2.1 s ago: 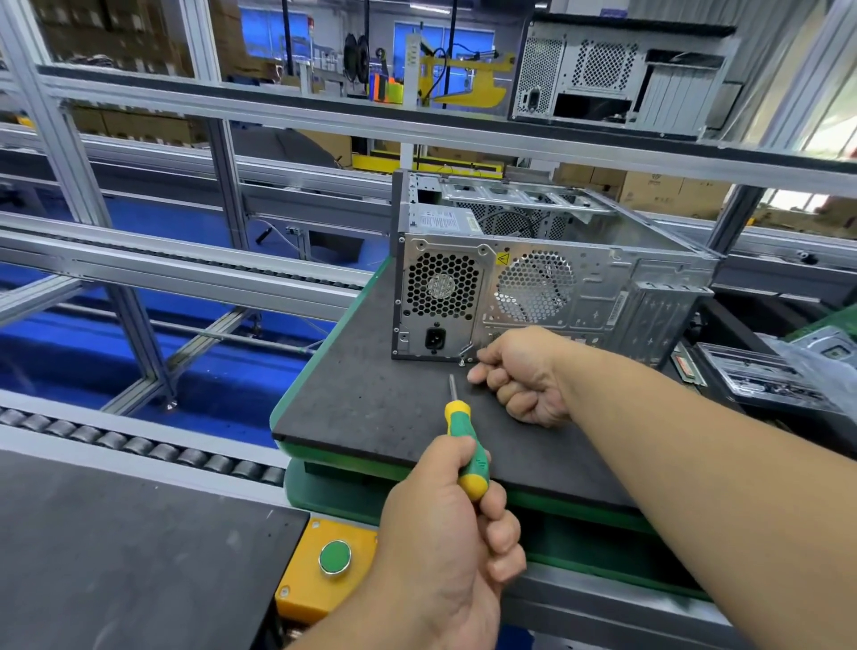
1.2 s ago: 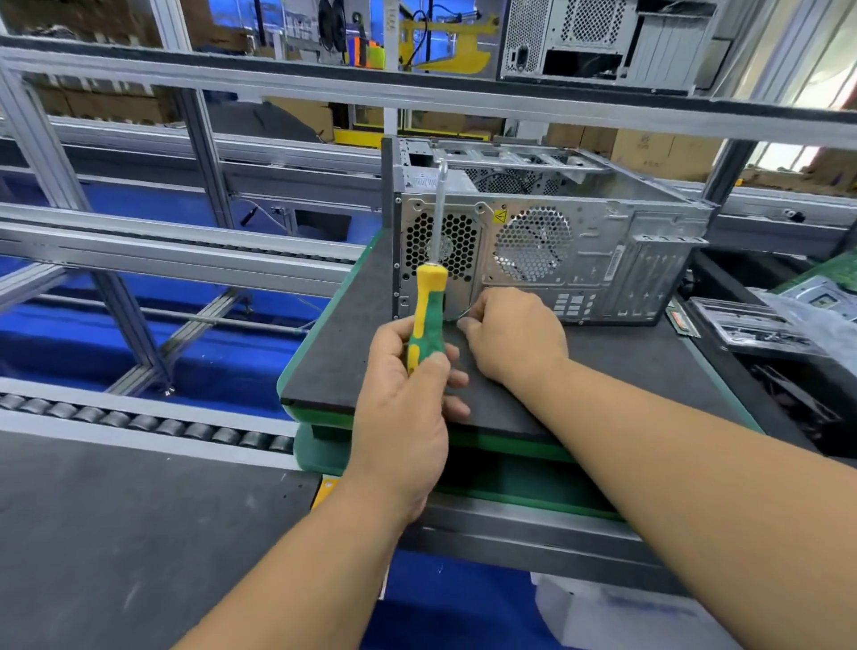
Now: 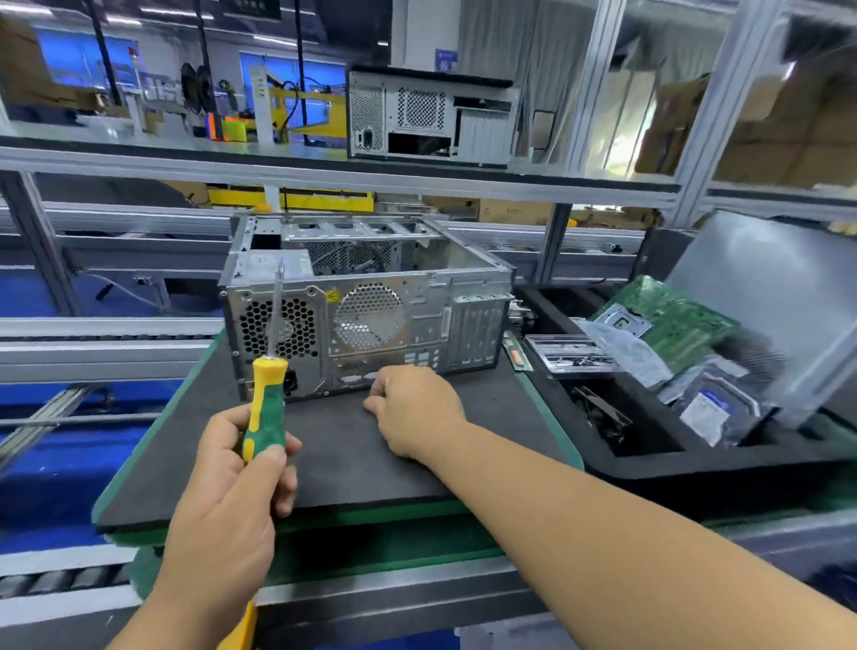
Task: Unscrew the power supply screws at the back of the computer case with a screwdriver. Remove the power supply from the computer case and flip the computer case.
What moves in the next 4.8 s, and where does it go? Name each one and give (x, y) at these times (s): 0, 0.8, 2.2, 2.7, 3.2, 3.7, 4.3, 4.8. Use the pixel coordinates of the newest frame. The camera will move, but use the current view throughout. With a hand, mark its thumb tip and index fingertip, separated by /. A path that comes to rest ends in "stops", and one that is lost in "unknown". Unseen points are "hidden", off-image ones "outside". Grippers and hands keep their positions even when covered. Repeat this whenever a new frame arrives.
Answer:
green and yellow screwdriver: (269, 382) (482, 347) (474, 349) (468, 406) (481, 418) (501, 396) stops
grey power supply with cables: (277, 315) (277, 315) (277, 315) (277, 315) (277, 315) (277, 315) (248, 291) (251, 297)
left hand: (274, 449)/(284, 422) (498, 368)/(478, 374) (493, 357)/(467, 378) (442, 383)/(444, 383) (423, 370)/(432, 372) (308, 360)/(223, 355) (250, 316)/(214, 320) (251, 301)/(224, 310)
right hand: (368, 396)/(374, 400) (570, 340)/(577, 344) (562, 249)/(542, 263) (515, 344)/(513, 343) (475, 384)/(492, 399) (504, 318)/(499, 319) (272, 232)/(276, 221) (227, 254)/(248, 234)

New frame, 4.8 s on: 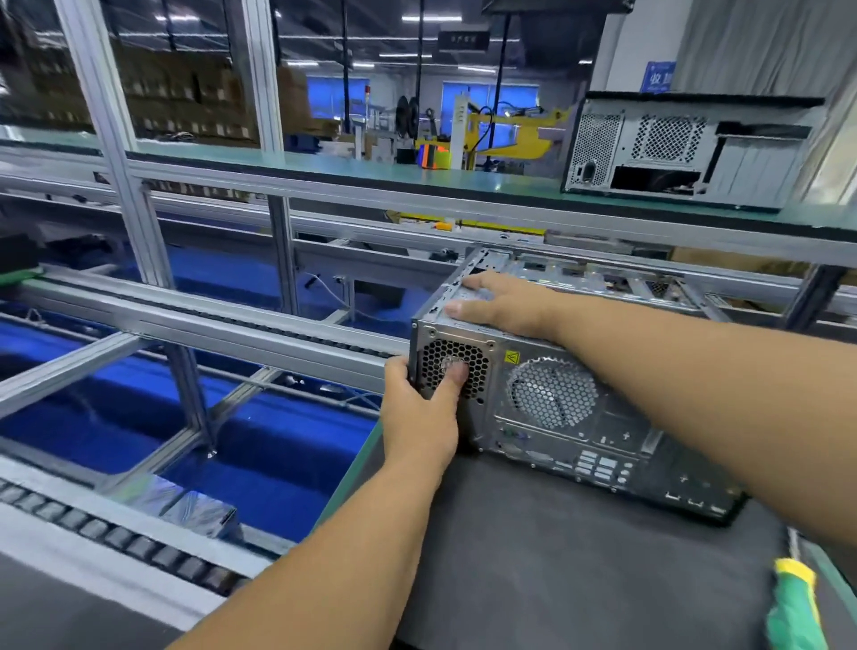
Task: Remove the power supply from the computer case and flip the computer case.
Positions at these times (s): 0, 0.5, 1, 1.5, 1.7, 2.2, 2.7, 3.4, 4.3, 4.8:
open metal computer case: (569, 391) (581, 386) (571, 388) (569, 387) (570, 388) (571, 386) (569, 385) (572, 384) (587, 380) (592, 374)
grey power supply with cables: (455, 352) (461, 345) (461, 343) (467, 339) (465, 341) (465, 337) (470, 333) (493, 320) (555, 258) (742, 97)
left hand: (461, 365)/(432, 368) (446, 353)/(427, 359) (449, 353)/(429, 352) (472, 375)/(421, 355) (471, 373)/(418, 356) (468, 376)/(422, 360) (473, 378)/(424, 359) (464, 368)/(426, 356) (437, 371)/(428, 362) (447, 372)/(414, 357)
right hand: (445, 307)/(462, 281) (458, 315)/(466, 280) (464, 322)/(467, 272) (469, 318)/(477, 271) (479, 337)/(479, 285) (480, 334)/(489, 284) (491, 333)/(496, 284) (513, 334)/(498, 275) (591, 212)/(581, 216) outside/(801, 42)

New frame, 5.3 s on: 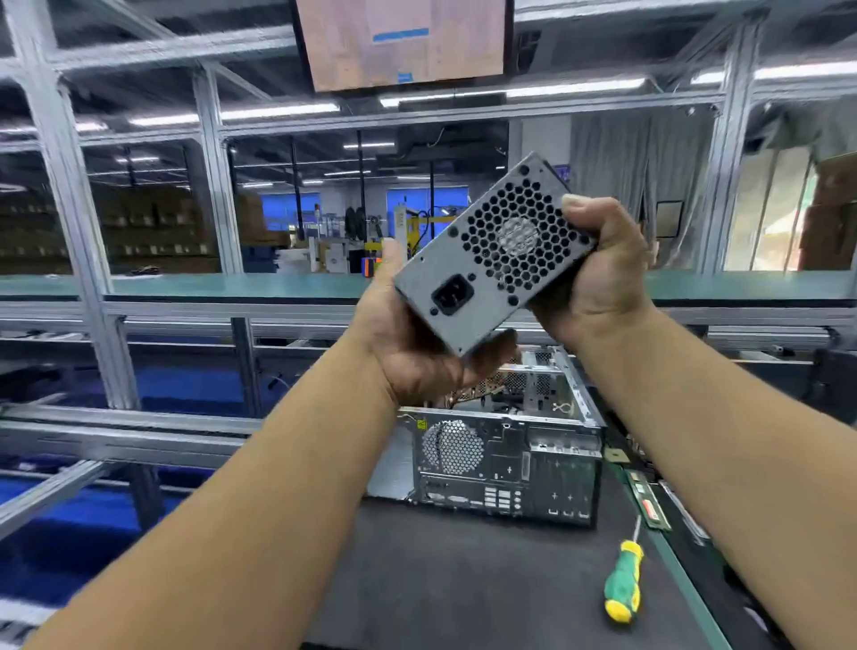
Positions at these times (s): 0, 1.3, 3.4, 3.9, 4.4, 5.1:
open metal computer case: (489, 440) (489, 440) (453, 360) (453, 356) (462, 354) (486, 346)
grey power supply with cables: (493, 257) (465, 551) (460, 521) stops
left hand: (393, 238)/(490, 273) (414, 489)/(419, 469) (400, 292)/(398, 287) (370, 312)/(356, 278) (394, 400)/(377, 402) (397, 393)/(398, 402)
right hand: (556, 212)/(527, 210) (474, 582)/(506, 468) (490, 431)/(492, 433) (543, 382)/(581, 375) (545, 381)/(559, 371) (557, 393)/(595, 381)

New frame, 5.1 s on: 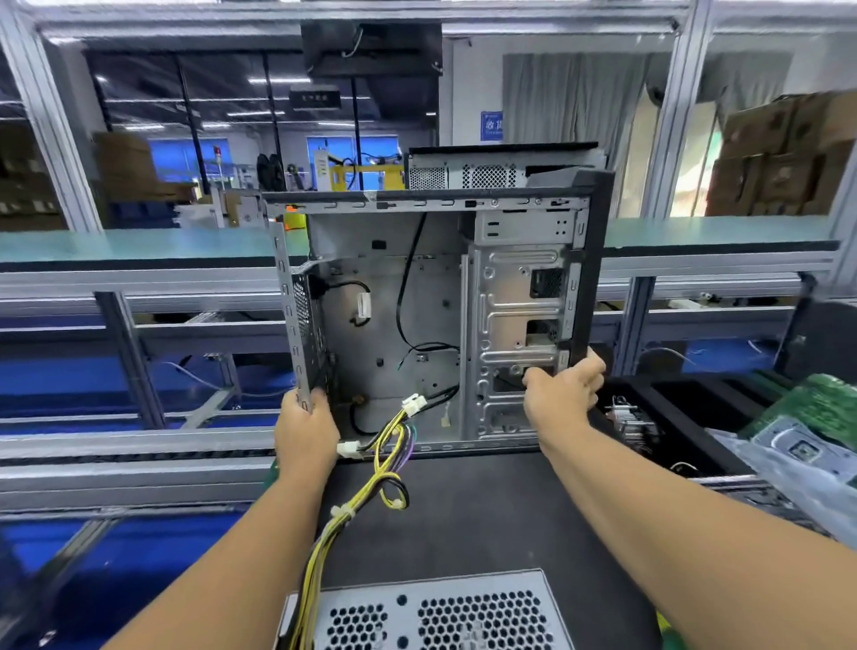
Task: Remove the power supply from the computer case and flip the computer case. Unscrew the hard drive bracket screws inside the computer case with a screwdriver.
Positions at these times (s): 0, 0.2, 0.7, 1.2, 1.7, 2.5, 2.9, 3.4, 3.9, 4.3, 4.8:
green and yellow screwdriver: (663, 627) (663, 627) (663, 627) (663, 627) (663, 627) (663, 627) (663, 627) outside outside (578, 641) outside
grey power supply with cables: (428, 618) (428, 618) (428, 618) outside outside (411, 622) (438, 628) (448, 610) (438, 642) (449, 632) (449, 632)
left hand: (314, 392)/(317, 405) (314, 411)/(315, 410) (332, 415)/(290, 404) outside/(342, 649) outside/(347, 617) outside/(325, 605) outside/(355, 588) outside/(361, 568) outside outside/(308, 644) outside
right hand: (534, 376)/(580, 356) (535, 380)/(578, 354) (550, 405)/(569, 362) outside/(437, 609) outside/(547, 606) (511, 532)/(432, 592) (553, 570)/(564, 533) outside/(650, 571) outside/(729, 582) outside/(605, 566) outside

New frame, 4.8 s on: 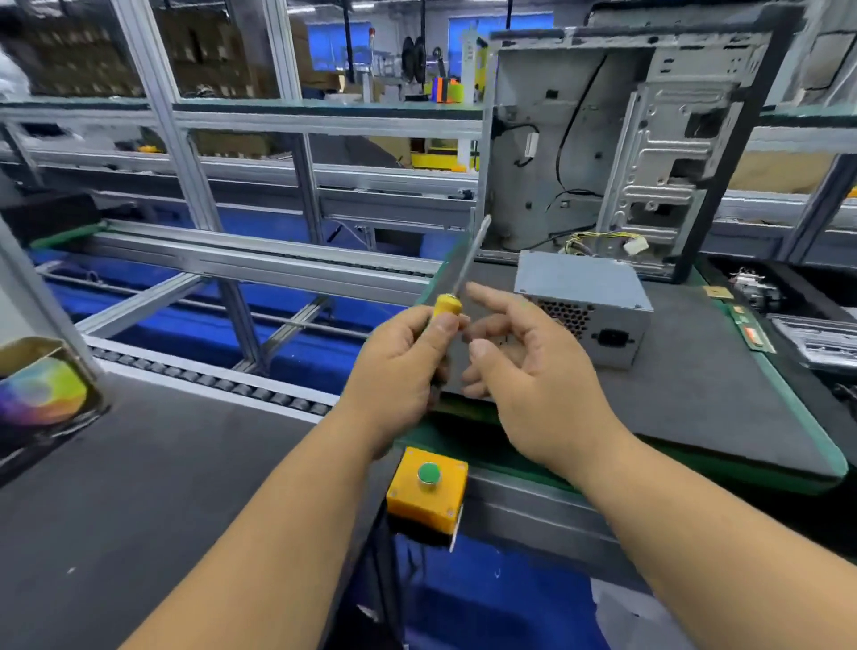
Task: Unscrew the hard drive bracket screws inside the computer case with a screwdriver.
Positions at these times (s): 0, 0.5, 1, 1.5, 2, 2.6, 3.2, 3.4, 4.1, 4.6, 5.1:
green and yellow screwdriver: (446, 308) (398, 349) (400, 342) (525, 310) (610, 279) (545, 254) (523, 240) (523, 233) (522, 252) (499, 238) (485, 220)
open metal computer case: hidden hidden hidden hidden (772, 159) (772, 159) (772, 159) (772, 159) (772, 159) (589, 239) (607, 271)
left hand: (446, 316)/(464, 330) (396, 346)/(419, 376) (400, 338)/(425, 369) (519, 324)/(553, 340) (600, 293)/(630, 312) (542, 261)/(566, 275) (530, 252)/(553, 256) (526, 251)/(549, 257) (529, 267)/(546, 273) (505, 253)/(520, 255) (491, 238)/(508, 238)
right hand: (477, 343)/(462, 296) (445, 478)/(419, 481) (436, 468)/(430, 480) (585, 344)/(568, 333) (631, 329)/(627, 302) (563, 290)/(556, 276) (543, 281)/(539, 250) (542, 278)/(538, 248) (532, 291)/(532, 266) (558, 224)/(581, 195) (552, 238)/(595, 229)

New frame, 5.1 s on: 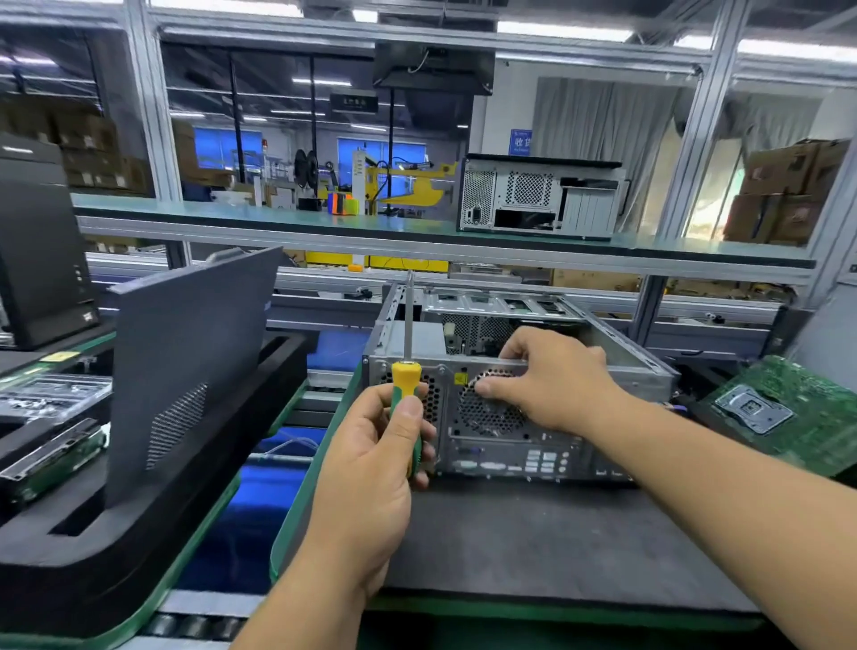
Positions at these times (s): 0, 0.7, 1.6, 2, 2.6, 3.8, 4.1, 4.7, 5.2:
green and yellow screwdriver: (406, 382) (492, 284) (540, 246) (537, 244) (529, 249) stops
open metal computer case: (516, 389) (497, 435) stops
left hand: (414, 400)/(431, 393) (498, 316)/(492, 281) (528, 298)/(533, 298) (528, 293)/(524, 298) (524, 288)/(528, 299) (533, 299)/(522, 303) stops
right hand: (470, 377)/(509, 364) (543, 334)/(541, 299) (532, 238)/(550, 213) (531, 239)/(549, 205) (520, 243)/(540, 199) (515, 263)/(528, 243) (523, 265)/(522, 247) (523, 264)/(522, 255) (523, 268)/(520, 265)

